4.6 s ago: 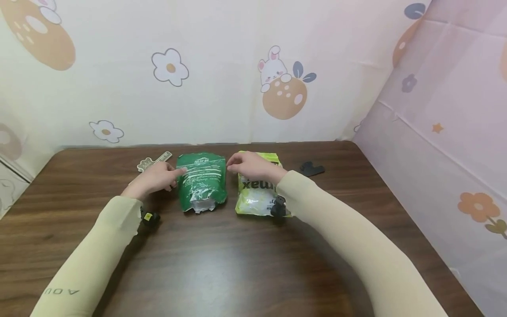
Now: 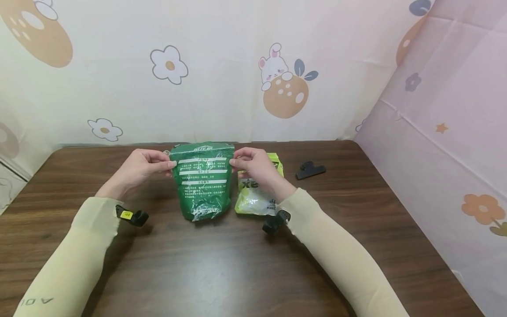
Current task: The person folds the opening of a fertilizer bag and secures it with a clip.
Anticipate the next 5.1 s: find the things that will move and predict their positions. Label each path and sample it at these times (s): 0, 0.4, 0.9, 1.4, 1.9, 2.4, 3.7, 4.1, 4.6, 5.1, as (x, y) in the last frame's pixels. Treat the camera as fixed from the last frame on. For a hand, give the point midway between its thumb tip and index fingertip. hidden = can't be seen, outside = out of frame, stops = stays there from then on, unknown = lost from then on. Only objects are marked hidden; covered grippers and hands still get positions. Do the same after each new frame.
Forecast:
left hand: (182, 166) (179, 168) (180, 168) (179, 163) (180, 157) (181, 159) (177, 159) (178, 160) (175, 161) (176, 152)
right hand: (237, 161) (237, 162) (239, 163) (238, 164) (238, 161) (239, 156) (239, 151) (239, 152) (241, 151) (240, 147)

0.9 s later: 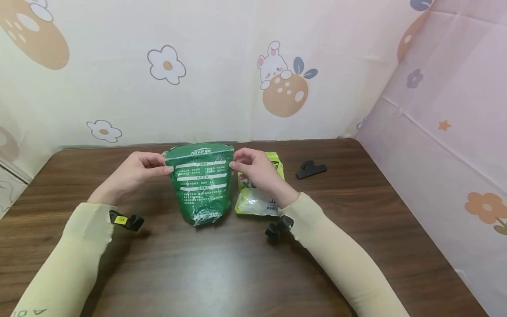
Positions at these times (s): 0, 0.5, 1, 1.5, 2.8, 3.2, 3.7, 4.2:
left hand: (179, 169) (178, 164) (179, 158) (180, 160) (175, 160) (176, 161) (173, 162) (174, 153)
right hand: (238, 164) (237, 164) (237, 161) (238, 156) (237, 152) (237, 153) (239, 151) (239, 147)

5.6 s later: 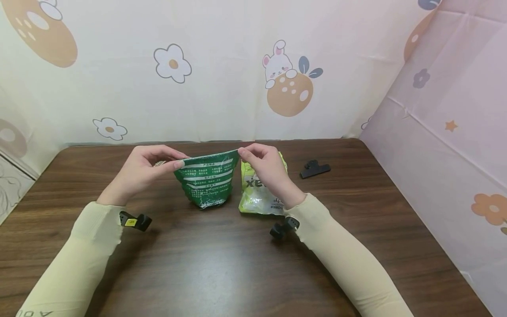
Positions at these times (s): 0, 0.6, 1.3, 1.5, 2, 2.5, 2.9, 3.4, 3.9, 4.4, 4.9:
left hand: (189, 162) (190, 163) (195, 165) (196, 165) (196, 165) (204, 169) (206, 171) (202, 170) (197, 169) (195, 168) (189, 168)
right hand: (246, 153) (241, 151) (240, 156) (240, 156) (235, 157) (217, 165) (215, 168) (221, 164) (234, 159) (242, 157) (238, 159)

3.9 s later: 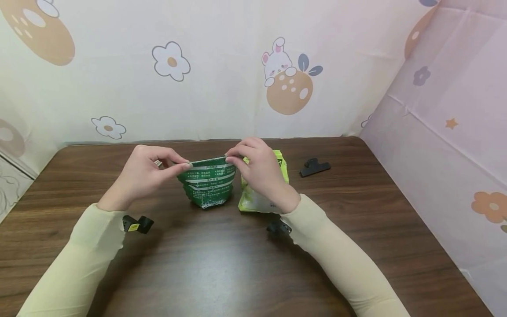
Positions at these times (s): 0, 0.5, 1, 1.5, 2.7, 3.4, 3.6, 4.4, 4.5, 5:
long white-edged patterned clip: hidden hidden hidden (156, 161) (152, 165) (152, 165) (152, 166) (155, 169) stops
left hand: (196, 168) (193, 167) (188, 167) (182, 167) (153, 157) (150, 169) (150, 169) (155, 164) (156, 164) (159, 166)

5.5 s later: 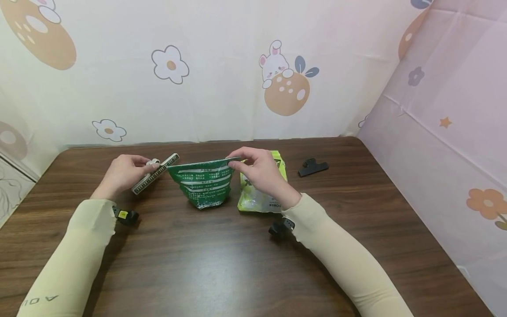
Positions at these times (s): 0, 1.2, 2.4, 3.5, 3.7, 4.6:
long white-edged patterned clip: (155, 172) (170, 145) (182, 147) (188, 153) (192, 156) (195, 159)
left hand: (159, 164) (169, 142) (177, 147) (184, 152) (189, 154) (197, 159)

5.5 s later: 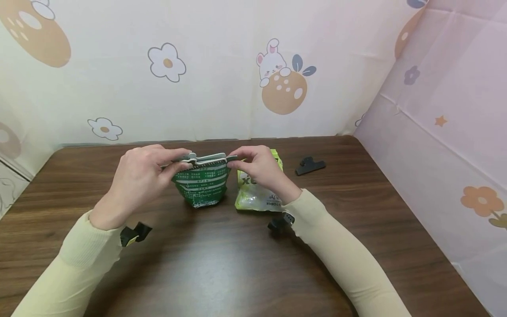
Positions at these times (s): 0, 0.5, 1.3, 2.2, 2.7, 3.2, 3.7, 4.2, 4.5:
dark green fertilizer bag: (201, 180) (202, 180) (203, 180) (201, 181) (199, 180) (199, 178) (199, 174) (199, 170) (198, 169)
long white-edged patterned clip: (194, 161) (198, 160) (200, 161) (195, 161) (192, 158) (191, 153) (190, 146) (192, 140) (192, 140)
left hand: (196, 160) (202, 160) (206, 162) (193, 169) (185, 168) (183, 163) (183, 157) (181, 153) (182, 159)

